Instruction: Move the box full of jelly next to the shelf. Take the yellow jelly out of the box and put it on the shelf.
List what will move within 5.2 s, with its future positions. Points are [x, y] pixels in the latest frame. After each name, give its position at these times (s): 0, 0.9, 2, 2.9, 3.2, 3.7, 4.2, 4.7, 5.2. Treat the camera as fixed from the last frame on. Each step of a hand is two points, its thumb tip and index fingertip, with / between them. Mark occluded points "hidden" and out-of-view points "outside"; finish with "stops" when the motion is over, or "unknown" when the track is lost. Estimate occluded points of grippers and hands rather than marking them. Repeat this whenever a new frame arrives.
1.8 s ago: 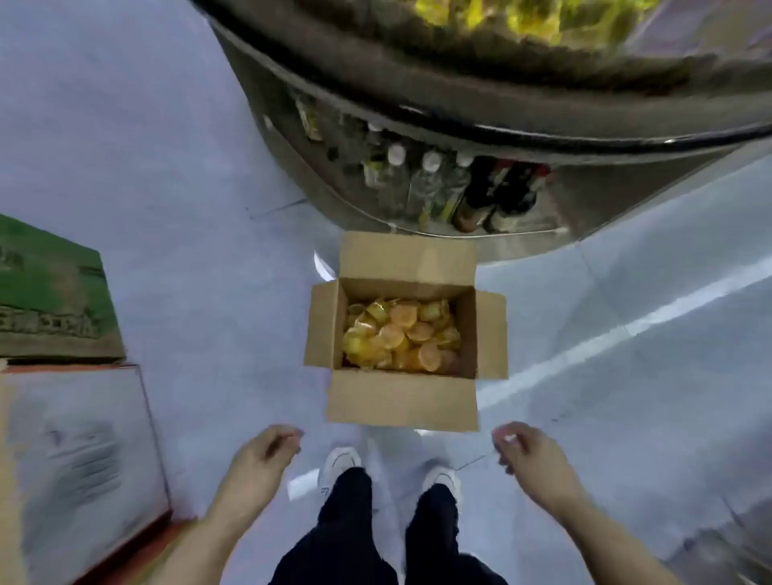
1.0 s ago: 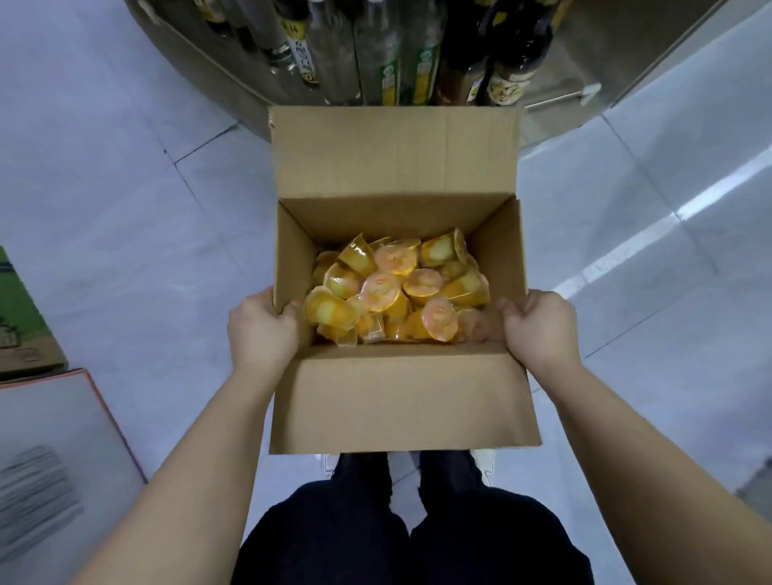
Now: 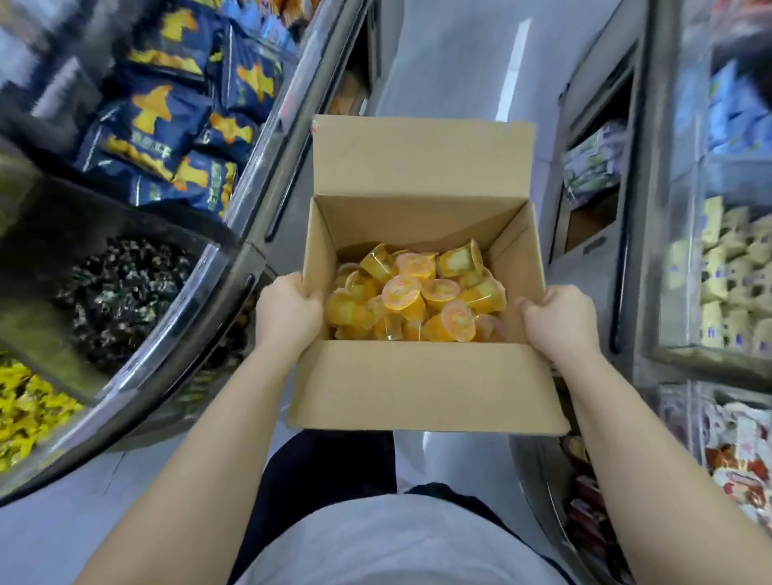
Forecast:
open cardboard box of jelly: [422, 277] outside outside outside outside outside outside outside outside
yellow jelly cup: [403, 294] [403, 294] [403, 294] [403, 294] [403, 294] [403, 294] [403, 294] [403, 294] outside
yellow jelly cup: [455, 322] [455, 322] [455, 322] [455, 322] [455, 322] [455, 322] [455, 322] [455, 322] outside
left hand: [312, 293]/[316, 303] outside outside outside outside outside outside outside outside
right hand: [524, 298]/[534, 323] outside outside outside outside outside outside outside outside

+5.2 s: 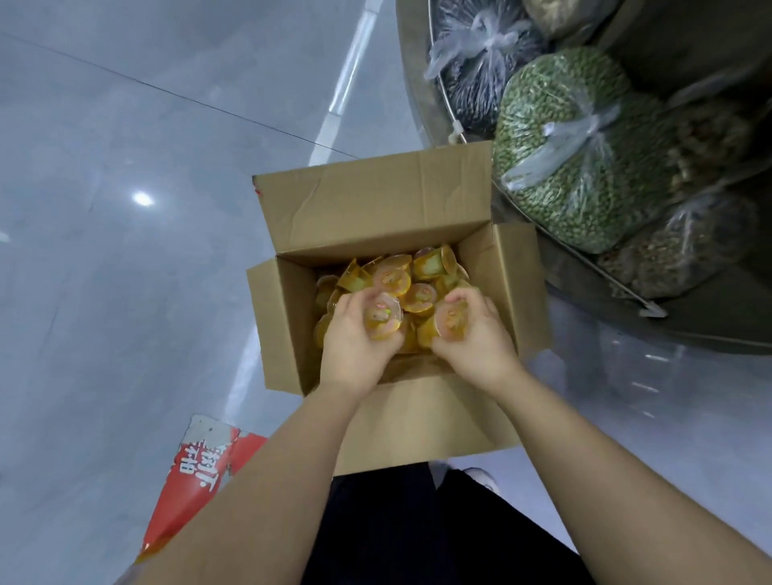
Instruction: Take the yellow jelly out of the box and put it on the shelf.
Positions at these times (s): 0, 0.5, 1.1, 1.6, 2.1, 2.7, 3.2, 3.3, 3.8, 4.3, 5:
yellow jelly cup: hidden hidden hidden hidden hidden hidden hidden hidden [327, 264] [350, 271] hidden
yellow jelly cup: hidden hidden hidden hidden hidden hidden hidden hidden [378, 273] [397, 284] hidden

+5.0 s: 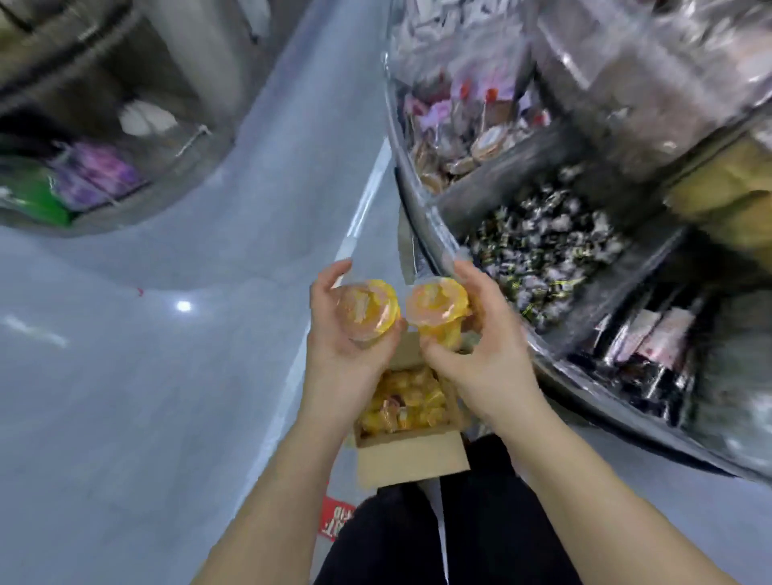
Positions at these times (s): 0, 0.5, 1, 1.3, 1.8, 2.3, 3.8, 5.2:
yellow jelly cup: [367, 310] outside outside outside outside outside hidden hidden
yellow jelly cup: [437, 308] outside outside outside outside outside hidden hidden
left hand: [406, 323]/[362, 265] outside outside outside outside outside [383, 386]/[388, 377] [416, 350]/[393, 309]
right hand: [422, 341]/[442, 267] outside outside outside outside outside [431, 389]/[431, 383] [415, 351]/[443, 294]

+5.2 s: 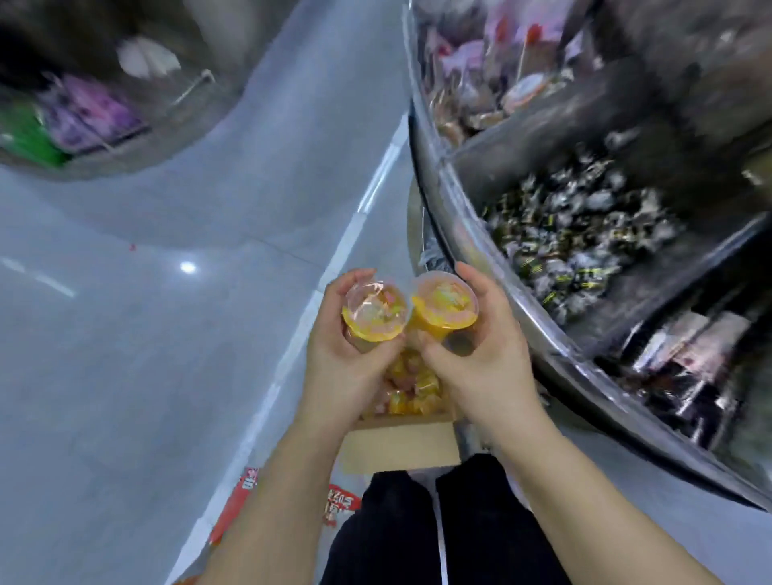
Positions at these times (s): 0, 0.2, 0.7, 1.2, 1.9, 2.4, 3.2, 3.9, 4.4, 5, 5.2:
yellow jelly cup: [376, 311] [653, 143] hidden outside outside outside outside hidden hidden hidden hidden
yellow jelly cup: [444, 304] outside hidden outside outside outside stops
yellow jelly cup: hidden hidden hidden hidden hidden hidden hidden hidden [353, 369] [374, 381] [368, 373]
yellow jelly cup: hidden hidden hidden hidden hidden hidden hidden hidden [396, 361] [402, 379] [414, 375]
left hand: [409, 337]/[385, 283] [713, 220]/[691, 59] unknown
right hand: [407, 338]/[448, 269] [699, 252]/outside unknown

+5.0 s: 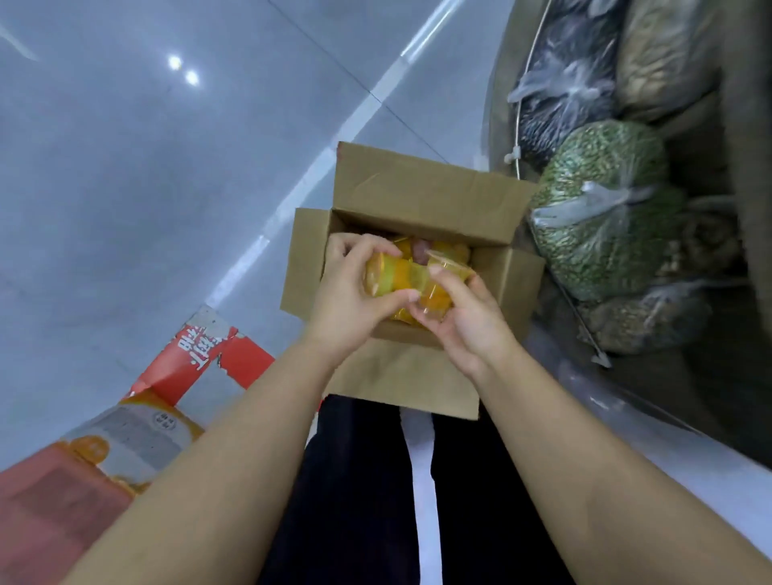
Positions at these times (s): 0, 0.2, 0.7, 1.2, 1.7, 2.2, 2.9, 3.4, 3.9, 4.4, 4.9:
yellow jelly cup: [391, 275] [438, 255] hidden hidden hidden hidden hidden hidden hidden hidden hidden
yellow jelly cup: [439, 285] [582, 308] hidden hidden hidden hidden hidden hidden hidden hidden hidden
left hand: [419, 294]/[402, 252] [534, 329]/[448, 152] unknown
right hand: [428, 268]/[432, 259] [530, 287]/[524, 240] unknown

